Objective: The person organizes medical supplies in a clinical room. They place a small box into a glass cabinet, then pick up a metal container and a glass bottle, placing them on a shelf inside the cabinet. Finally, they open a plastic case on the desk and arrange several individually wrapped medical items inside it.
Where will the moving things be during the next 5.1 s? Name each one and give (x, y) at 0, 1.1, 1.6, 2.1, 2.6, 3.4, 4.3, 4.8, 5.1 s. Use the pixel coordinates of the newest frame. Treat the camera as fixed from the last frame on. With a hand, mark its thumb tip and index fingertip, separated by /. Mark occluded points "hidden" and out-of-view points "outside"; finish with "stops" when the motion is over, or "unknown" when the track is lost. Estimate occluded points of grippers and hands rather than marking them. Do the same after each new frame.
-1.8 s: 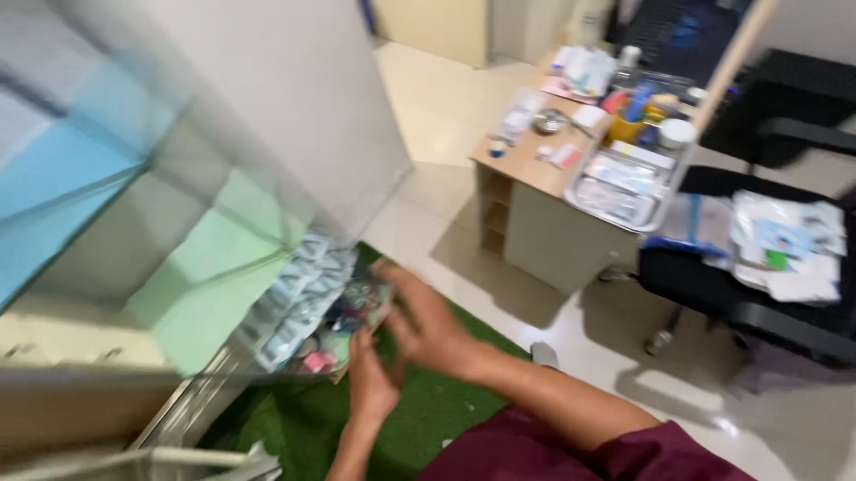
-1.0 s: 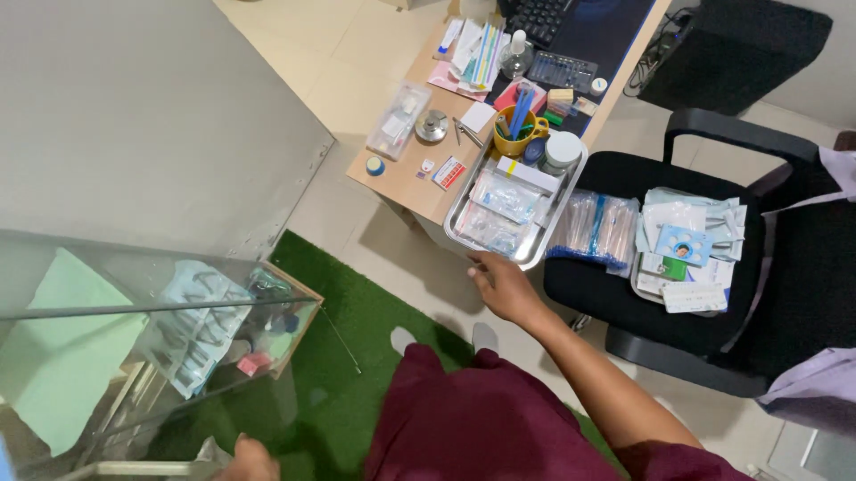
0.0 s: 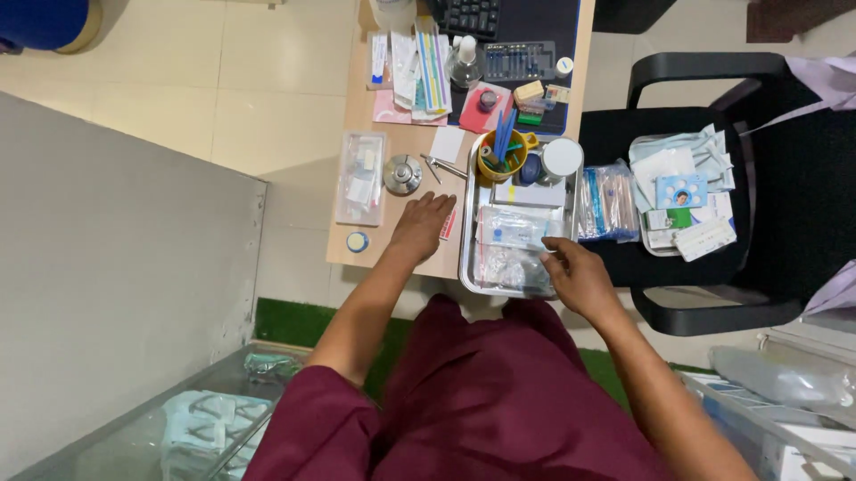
small red and white box: (448, 224) (578, 215) (580, 214) (563, 220) (541, 220) (521, 222) (507, 230) (486, 233) (451, 345)
left hand: (427, 230)/(450, 197) (535, 249)/(519, 193) (536, 248)/(520, 195) (532, 252)/(515, 197) (521, 252)/(507, 198) (379, 207)/(327, 173) (377, 206)/(324, 173) (484, 278)/(439, 207) (463, 328)/(411, 296)
right hand: (543, 254)/(545, 238) (587, 212)/(570, 197) (587, 211)/(570, 197) (580, 214)/(565, 198) (562, 239)/(555, 198) (546, 255)/(550, 204) (533, 262)/(537, 212) (513, 253)/(495, 204) (478, 297)/(433, 258)

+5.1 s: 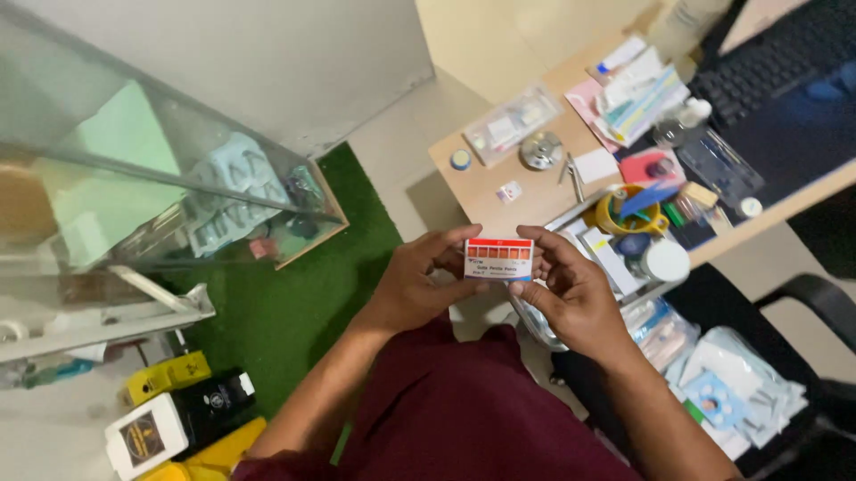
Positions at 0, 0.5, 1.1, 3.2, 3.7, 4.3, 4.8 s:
small red and white box: (499, 259) (277, 355) outside outside outside outside outside
glass cabinet door: (120, 207) (120, 207) (120, 207) (109, 163) (100, 95) stops
left hand: (482, 290)/(479, 229) (314, 370)/(292, 318) (83, 370)/(12, 337) outside outside outside outside
right hand: (516, 285)/(519, 227) (349, 345)/(338, 297) (112, 346)/(75, 298) outside outside outside outside

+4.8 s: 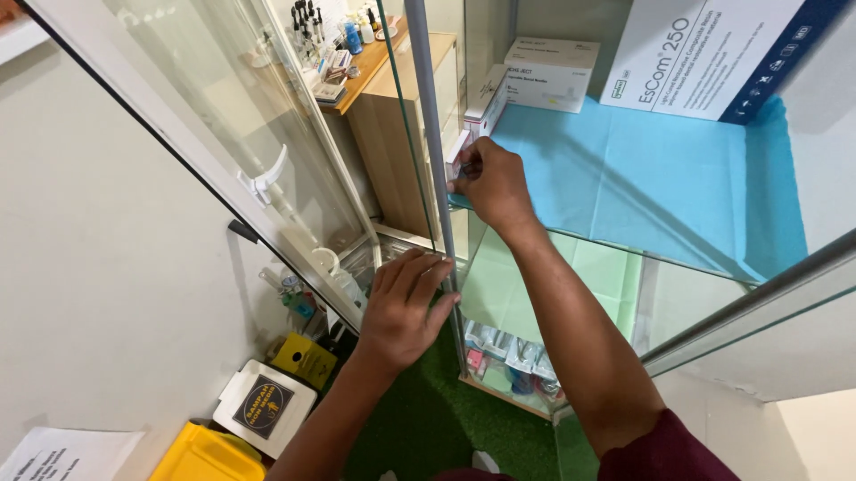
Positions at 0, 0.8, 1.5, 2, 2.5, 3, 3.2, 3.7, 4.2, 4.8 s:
small red and white box: (457, 155) (443, 171) (443, 171) (443, 171) (443, 171) hidden hidden hidden hidden hidden
glass cabinet door: (762, 387) (762, 387) (791, 480) outside (442, 282) stops
left hand: (455, 299)/(449, 263) (491, 371)/(496, 349) outside outside outside/(447, 452) (489, 468)/(480, 466) outside outside outside outside
right hand: (453, 183)/(468, 163) (541, 339)/(548, 333) outside outside outside outside outside outside outside outside

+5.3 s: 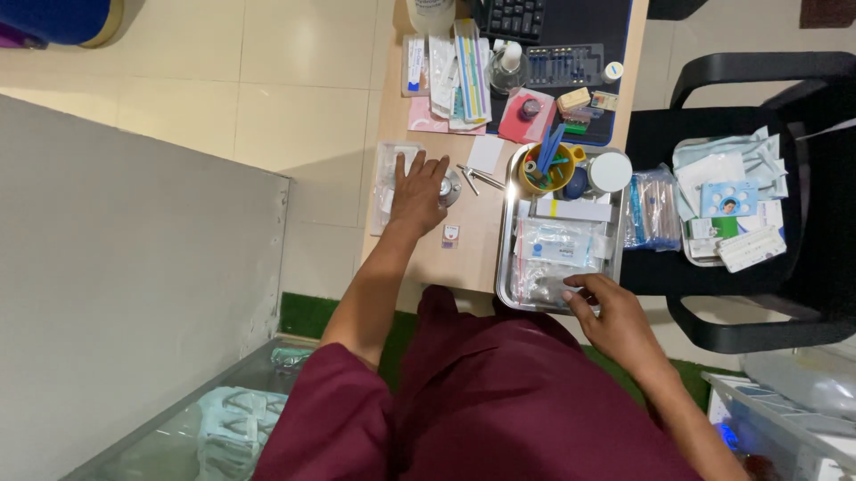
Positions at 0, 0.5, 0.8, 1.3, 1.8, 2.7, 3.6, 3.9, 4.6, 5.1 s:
round metal spirit lamp: (447, 188) (460, 190) (514, 231) (573, 246) (583, 253) (578, 239) (557, 258) (568, 256) (516, 251) (537, 257)
left hand: (439, 205)/(445, 157) (456, 215)/(448, 152) (513, 266)/(490, 169) (545, 271)/(520, 182) (568, 274)/(525, 208) (545, 245)/(536, 193) (498, 219)/(534, 199) (513, 235)/(537, 202) (463, 206)/(528, 214) (489, 226)/(510, 229)
right hand: (567, 296)/(568, 283) (557, 280)/(559, 269) (526, 268)/(535, 207) (591, 259)/(576, 199) (619, 245)/(569, 205) (622, 225)/(550, 245) (586, 233)/(565, 247) (565, 226)/(571, 235) (505, 305)/(509, 270) (516, 288)/(546, 233)

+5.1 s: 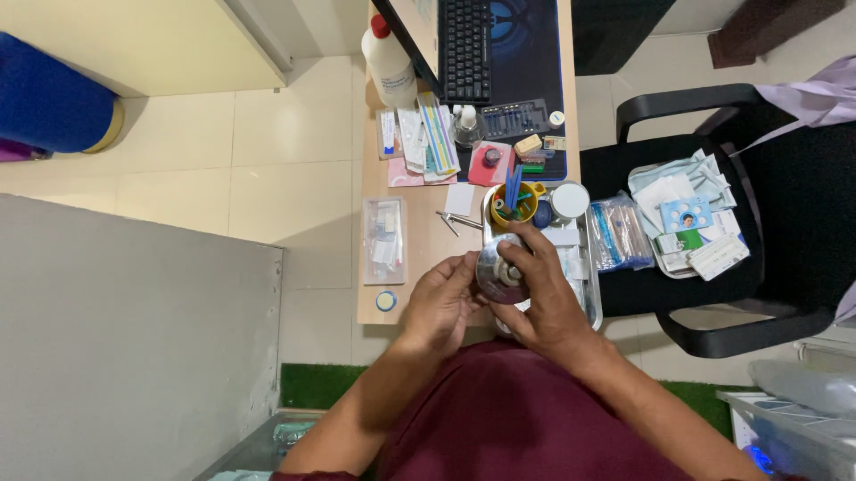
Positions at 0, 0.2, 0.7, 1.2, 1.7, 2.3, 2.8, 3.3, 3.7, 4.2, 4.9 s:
round metal spirit lamp: (503, 270) (492, 274) (462, 274) (454, 280) (438, 275) (400, 325) (422, 280) (435, 227) stops
small white cap: (468, 115) (468, 115) (468, 115) (468, 115) (468, 115) (464, 113) (467, 108) (479, 120) (435, 197) (424, 223) (409, 169)
left hand: (464, 255)/(484, 258) (448, 235)/(506, 242) (440, 248)/(478, 251) (434, 259)/(455, 250) (424, 262)/(436, 244) (380, 322)/(382, 299) (439, 280)/(406, 274) (446, 231)/(419, 217) (444, 215)/(408, 189) (445, 218)/(431, 217) (434, 175)/(433, 142)
right hand: (490, 302)/(504, 245) (476, 311)/(497, 249) (487, 307)/(476, 279) (468, 313)/(463, 289) (466, 299)/(444, 263) (470, 132)/(477, 108) (461, 122)/(464, 105) (477, 138)/(475, 119) (444, 209)/(435, 185) (464, 119)/(478, 100) (474, 109)/(465, 98)

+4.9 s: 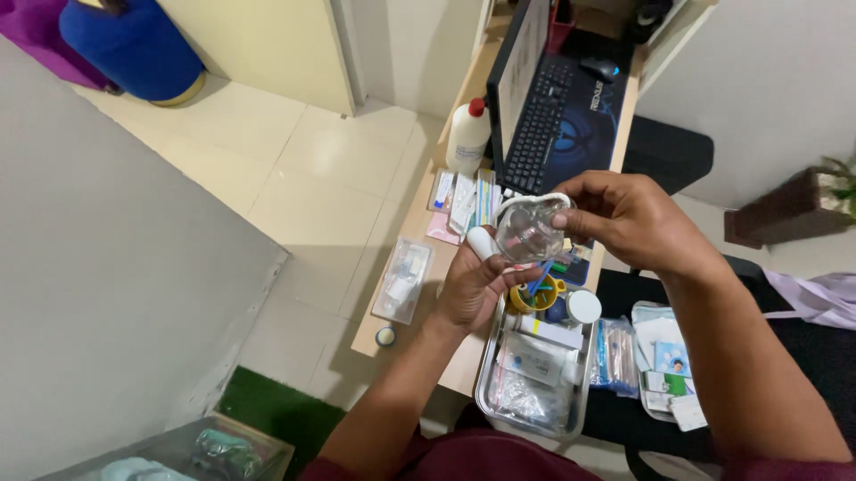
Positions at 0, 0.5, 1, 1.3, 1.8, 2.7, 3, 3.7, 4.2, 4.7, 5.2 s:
clear glass spirit lamp bottle: (530, 231) (539, 248) (539, 235) (540, 227) (552, 235) (543, 237) (546, 241) (536, 289) (536, 306) (534, 302) (557, 350)
small white cap: (481, 243) (483, 250) (476, 238) (483, 231) (492, 233) (492, 236) hidden hidden hidden hidden (528, 316)
white rope wick: (532, 199) (532, 206) (598, 121) (593, 143) (598, 194) (610, 161) (598, 185) (583, 267) (586, 281) hidden hidden
left hand: (500, 257)/(506, 227) (511, 249)/(525, 231) (502, 239)/(522, 219) (500, 231)/(531, 212) (506, 239)/(535, 217) (497, 238)/(538, 218) (492, 241)/(538, 220) (485, 296)/(540, 267) (483, 312)/(536, 280) (485, 311)/(538, 270) (505, 348)/(563, 301)
right hand: (557, 216)/(549, 203) (559, 200)/(571, 224) (600, 180)/(603, 171) (600, 205)/(603, 192) (630, 158)/(577, 174) (618, 225)/(612, 214) (650, 167)/(624, 165) (604, 273)/(609, 257) (619, 306)/(607, 272) (607, 355)/(617, 328) (582, 245)/(554, 227)

